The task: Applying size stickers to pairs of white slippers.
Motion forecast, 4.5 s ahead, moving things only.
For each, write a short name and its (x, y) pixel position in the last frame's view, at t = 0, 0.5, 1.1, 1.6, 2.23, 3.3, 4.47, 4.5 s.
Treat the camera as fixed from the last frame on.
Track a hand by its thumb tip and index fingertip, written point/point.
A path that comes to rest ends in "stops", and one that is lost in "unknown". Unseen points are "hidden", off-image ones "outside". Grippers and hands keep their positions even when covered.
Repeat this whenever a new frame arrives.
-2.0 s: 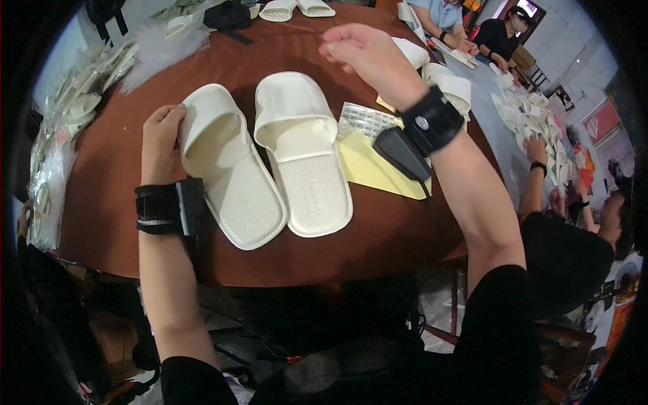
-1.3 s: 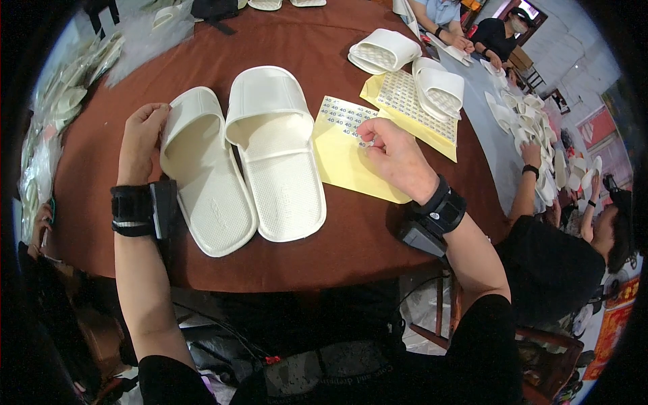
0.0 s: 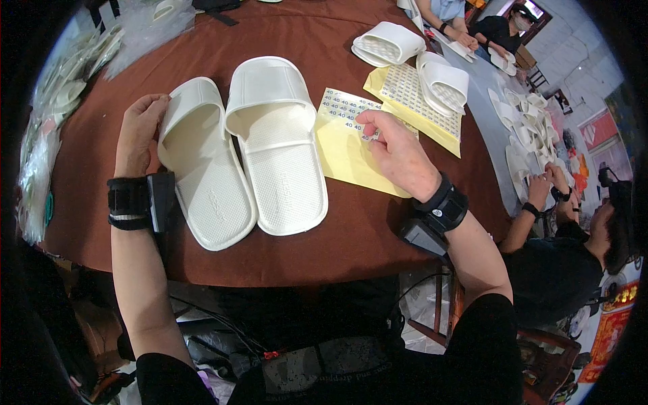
small size 40 sticker: (367, 138) (368, 140) (364, 142) (225, 168) (229, 168) (224, 163) (223, 170) (223, 170)
left hand: (164, 96)/(169, 99) (163, 97)/(169, 99) (168, 94)/(175, 96) (175, 93)/(181, 94) (176, 92)/(180, 94) (174, 86)/(176, 87) (204, 204)/(216, 180) (204, 204)/(216, 181)
right hand: (378, 142)/(363, 120) (376, 145)/(365, 124) (376, 142)/(359, 116) (234, 149)/(217, 143) (229, 148)/(218, 142) (234, 159)/(212, 142) (238, 150)/(216, 140) (238, 149)/(216, 140)

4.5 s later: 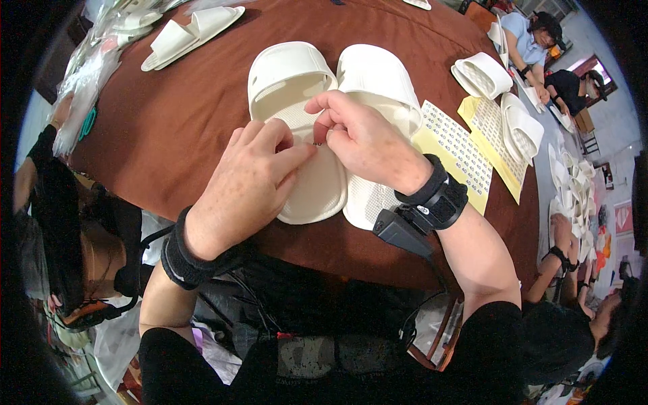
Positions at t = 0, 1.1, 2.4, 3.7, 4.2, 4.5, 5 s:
white slipper with textured insole: (298, 129) (298, 129) (298, 129) (303, 158) (298, 152) (289, 140) (419, 70)
white slipper with textured insole: (381, 106) (381, 106) (381, 106) (446, 161) (371, 170) (360, 165) (495, 155)
left hand: (286, 171)/(308, 152) (286, 172)/(307, 152) (250, 84)/(261, 67) (234, 140)/(236, 127) (232, 136)/(228, 105) (219, 129)/(216, 99) (202, 123)/(212, 112)
right hand: (337, 128)/(316, 111) (336, 128)/(315, 116) (381, 40)/(378, 26) (533, 152)/(520, 162) (428, 175)/(414, 174) (396, 163)/(391, 168) (524, 175)/(513, 166)

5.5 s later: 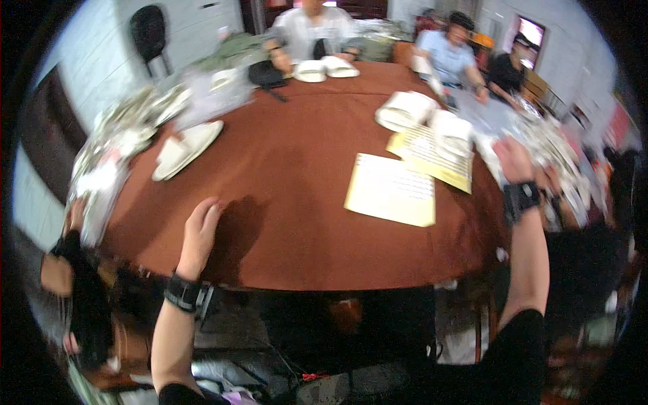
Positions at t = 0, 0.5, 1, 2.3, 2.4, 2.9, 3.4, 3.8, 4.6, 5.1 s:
white slipper with quilted insole: (175, 157) (175, 157) (177, 156) (283, 148) (280, 151) (269, 187) (271, 195) (273, 196) (276, 196) (280, 167)
white slipper with quilted insole: (200, 138) (200, 138) (202, 139) (337, 148) (339, 149) (346, 184) (323, 191) (325, 192) (330, 196) (331, 194)
left hand: (213, 208)/(215, 202) (157, 162)/(159, 172) (158, 163)/(162, 162) (239, 142)/(247, 137) (233, 143)/(241, 139) (245, 140)/(256, 141) (256, 139)/(264, 140) (261, 148)/(269, 140) (260, 148)/(266, 148) (249, 137)/(253, 136)
right hand: (496, 149)/(500, 145) (413, 122)/(404, 115) (357, 159)/(349, 156) (376, 147)/(369, 142) (381, 143)/(374, 139) (389, 135)/(381, 132) (366, 148)/(361, 135) (351, 172)/(353, 143) (361, 149)/(361, 131) (399, 144)/(389, 132)

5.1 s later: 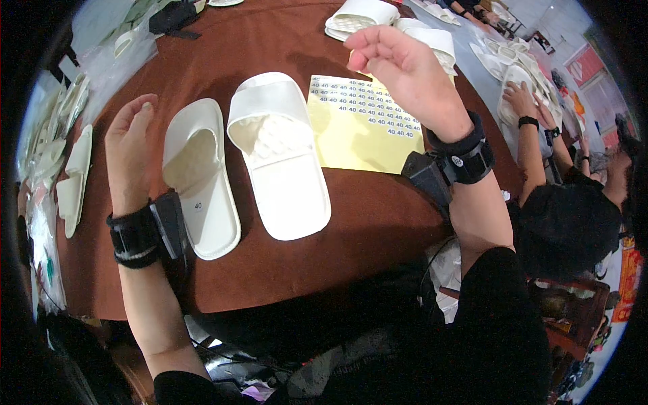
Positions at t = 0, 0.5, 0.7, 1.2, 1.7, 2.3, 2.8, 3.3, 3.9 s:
left hand: (147, 104)/(154, 99) (254, 160)/(265, 149) (262, 166)/(272, 153) (256, 171)/(264, 161) stops
right hand: (374, 62)/(355, 44) (379, 119)/(370, 107) (382, 122)/(370, 108) (383, 124)/(369, 108) (382, 127)/(367, 105) (382, 128)/(367, 109) (380, 128)/(368, 109) (384, 129)/(372, 108) (386, 126)/(375, 112)

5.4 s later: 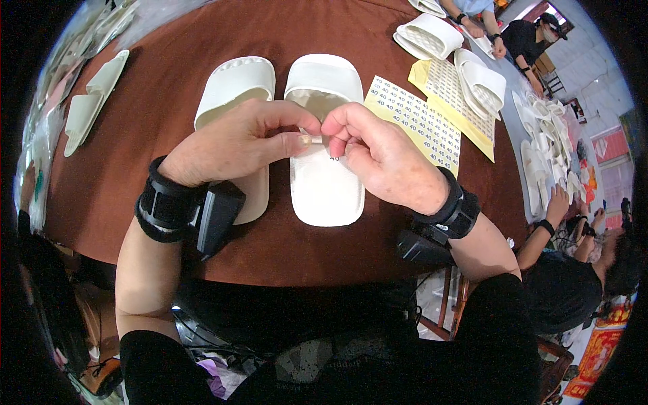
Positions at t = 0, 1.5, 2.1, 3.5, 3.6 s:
white slipper with quilted insole: (235, 101) (235, 101) (249, 125) (236, 131) (236, 132)
white slipper with quilted insole: (326, 140) (326, 140) (338, 128) (351, 133) (349, 132)
small size 40 sticker: (335, 158) (341, 157) (344, 152) (307, 126) (303, 127)
left hand: (304, 142)/(313, 133) (214, 44)/(224, 48) (227, 75)/(226, 77) (206, 67)/(208, 73) (206, 67)/(209, 75)
right hand: (348, 147)/(329, 130) (379, 121)/(361, 111) (329, 81)/(326, 53) (416, 134)/(402, 139) (414, 136)/(400, 141)

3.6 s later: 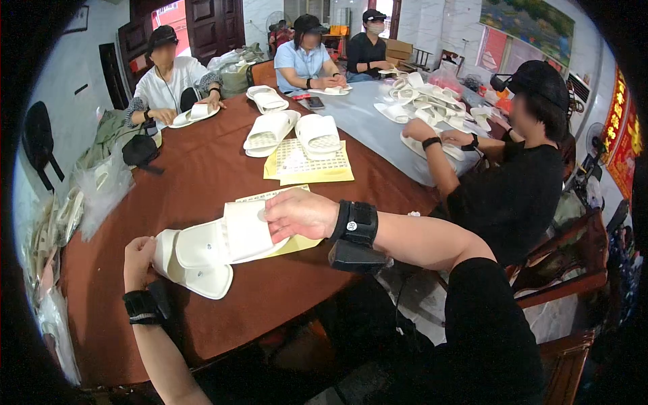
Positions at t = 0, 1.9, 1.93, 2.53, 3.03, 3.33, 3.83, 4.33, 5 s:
white slipper with quilted insole: (188, 270) (168, 251) (168, 251) (165, 250) (208, 187) (266, 131) (354, 116) (355, 113) (324, 129)
white slipper with quilted insole: (236, 235) (210, 246) (210, 245) (213, 240) (256, 188) (308, 145) (374, 133) (369, 123) (353, 132)
left hand: (152, 237)/(156, 241) (145, 227)/(158, 228) (146, 227)/(157, 227) (145, 222)/(158, 220) (136, 219)/(154, 222) (140, 221)/(156, 226) (144, 223)/(158, 228) stops
right hand: (263, 214)/(262, 221) (216, 249)/(210, 249) (216, 249)/(210, 248) (225, 237)/(221, 240) (291, 171)/(277, 176) (349, 134)/(333, 135) (398, 126)/(393, 126) (388, 114)/(380, 114) (366, 138)/(370, 139)

